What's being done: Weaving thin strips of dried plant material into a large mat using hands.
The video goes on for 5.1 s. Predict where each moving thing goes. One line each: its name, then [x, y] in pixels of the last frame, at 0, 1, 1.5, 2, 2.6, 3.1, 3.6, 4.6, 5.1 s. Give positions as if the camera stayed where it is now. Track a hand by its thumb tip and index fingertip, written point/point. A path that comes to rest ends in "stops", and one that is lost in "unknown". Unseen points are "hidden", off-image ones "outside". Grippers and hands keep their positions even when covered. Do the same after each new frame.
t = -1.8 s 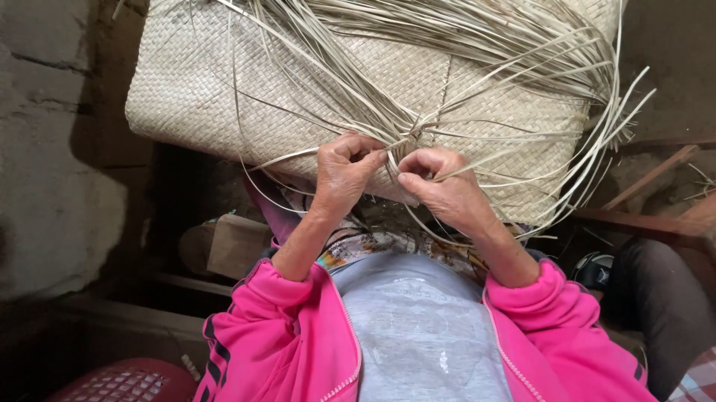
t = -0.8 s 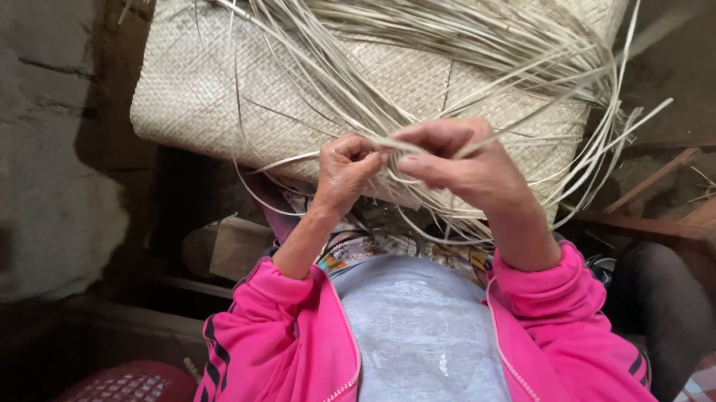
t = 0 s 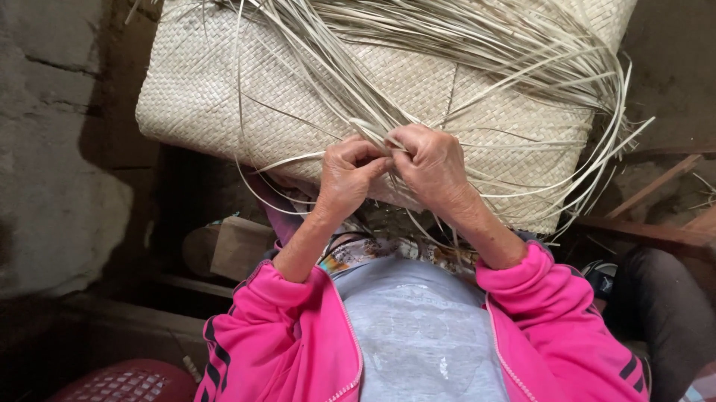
small weaving with long loose plant strips: [392, 147] [402, 149] [409, 150] [408, 150] [403, 153] [397, 147] [398, 149] [409, 152] [413, 155]
left hand: [396, 160]/[389, 157] [391, 149]/[384, 164] [397, 157]/[389, 164] [391, 156]/[383, 163] [402, 153]/[394, 163] [401, 156]/[394, 153] [391, 153]/[390, 157] [401, 154]/[401, 154] [406, 158]/[404, 158]
right hand: [387, 150]/[385, 145] [399, 169]/[409, 164] [404, 174]/[405, 171] [404, 180]/[403, 177] [408, 167]/[394, 161] [395, 145]/[398, 150] [393, 165]/[393, 156] [414, 174]/[419, 173] [411, 177]/[420, 187]

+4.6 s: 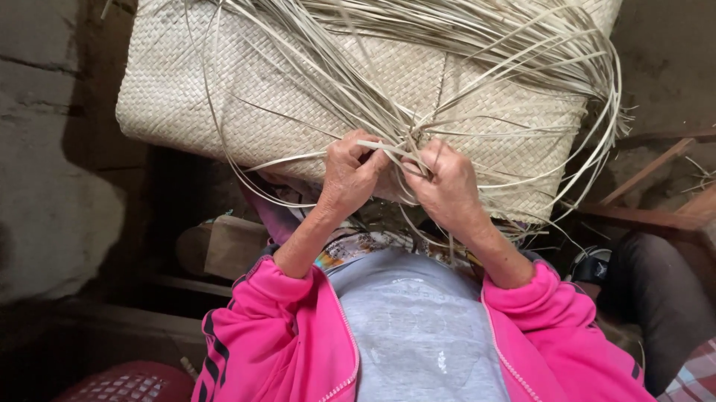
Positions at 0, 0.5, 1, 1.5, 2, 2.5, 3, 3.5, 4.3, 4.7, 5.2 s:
right hand: [405, 168]/[410, 166] [402, 171]/[411, 181] [399, 169]/[404, 166] [406, 150]/[391, 142] [400, 151]/[399, 136] [380, 168]/[385, 158] [395, 164]/[408, 154] [399, 166]/[404, 159] [399, 152]/[388, 147] [397, 141]/[401, 145] [393, 171]/[406, 173]

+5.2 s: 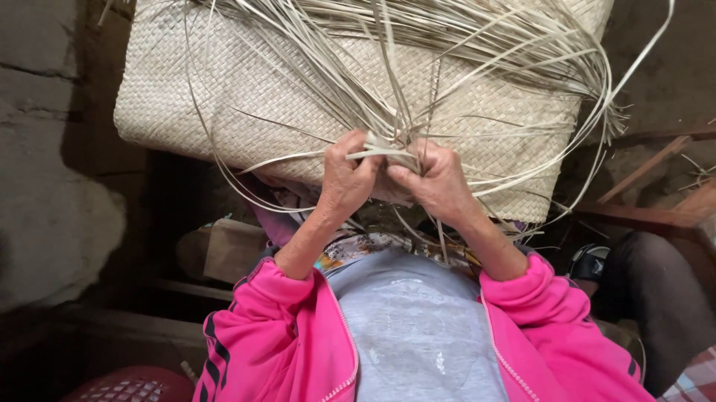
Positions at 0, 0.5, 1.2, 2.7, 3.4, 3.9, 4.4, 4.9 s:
left hand: [383, 147]/[382, 148] [397, 153]/[393, 148] [392, 151]/[393, 148] [386, 145]/[383, 146] [384, 138]/[363, 154] [382, 139]/[379, 142] stops
right hand: [390, 171]/[403, 173] [406, 166]/[412, 169] [400, 150]/[409, 166] [415, 165]/[418, 160] [640, 127]/outside [390, 175]/[403, 157] [398, 172]/[407, 160] [390, 180]/[403, 166]

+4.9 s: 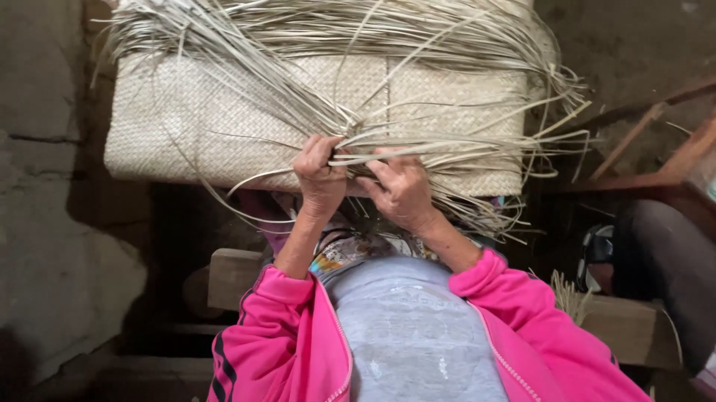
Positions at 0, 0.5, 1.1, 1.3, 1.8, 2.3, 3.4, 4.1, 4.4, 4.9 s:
small weaving with long loose plant strips: [352, 154] [355, 153] [356, 150] [356, 150] [361, 155] [369, 144] [370, 141] [360, 145] stops
left hand: [342, 142]/[343, 144] [220, 71]/[232, 72] [329, 185]/[331, 184] [323, 173]/[327, 165] [350, 70]/[337, 73] outside [376, 141]/[366, 133] [365, 138]/[342, 131] [361, 134]/[352, 133] [355, 131]/[346, 147]
right hand: [357, 178]/[366, 162] [362, 173]/[366, 169] [362, 167]/[366, 164] [352, 177]/[367, 166] [356, 186]/[371, 191] [369, 162]/[376, 171] [370, 169]/[374, 171] [362, 134]/[349, 132] [356, 132]/[360, 129] [369, 140]/[372, 144]

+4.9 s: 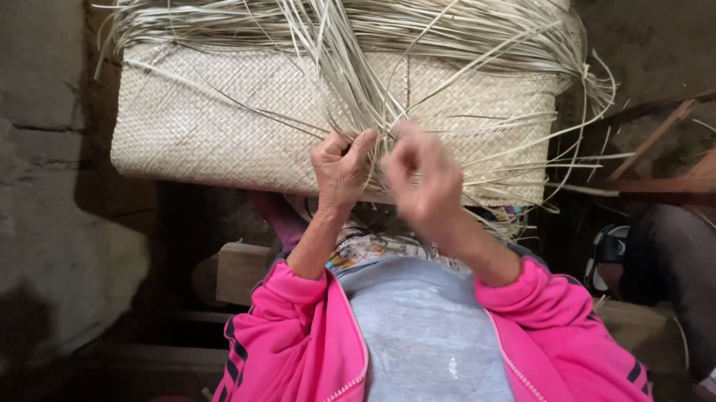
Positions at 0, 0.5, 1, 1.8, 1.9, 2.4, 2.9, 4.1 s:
small weaving with long loose plant strips: [380, 147] [379, 149] [378, 152] [374, 143] [371, 145] [382, 154] [378, 151] [365, 150]
left hand: [371, 134]/[361, 150] [410, 204]/[408, 200] [358, 148]/[341, 154] [354, 152]/[349, 159] [356, 149]/[350, 159] [363, 157]/[361, 165] [358, 157]/[356, 163] [365, 155]/[365, 153]
right hand: [390, 151]/[392, 156] [368, 164]/[391, 177] [373, 165]/[394, 181] [374, 158]/[385, 157] [376, 168]/[387, 149] [364, 212]/[374, 168] [413, 192]/[430, 138] [354, 138]/[348, 135]

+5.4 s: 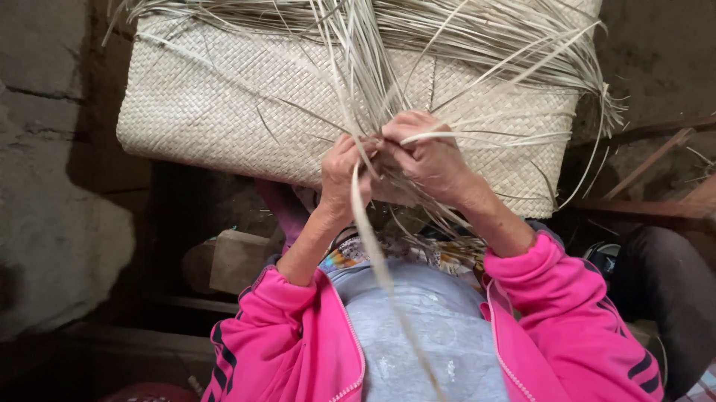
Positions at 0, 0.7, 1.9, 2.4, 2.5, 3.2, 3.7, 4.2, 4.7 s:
left hand: [381, 154]/[380, 154] [379, 151]/[380, 152] [380, 151]/[384, 154] [386, 155]/[386, 158] [380, 154]/[382, 159] [388, 151]/[388, 155] [395, 160]/[384, 164] [382, 153]/[385, 148] [387, 157]/[391, 151]
right hand: [380, 142]/[380, 144] [381, 167]/[383, 164] [384, 176]/[383, 160] [377, 148]/[377, 136] [385, 153]/[382, 152] [398, 165]/[393, 164] [394, 141]/[393, 141] [394, 156]/[387, 151] [408, 165]/[399, 153]

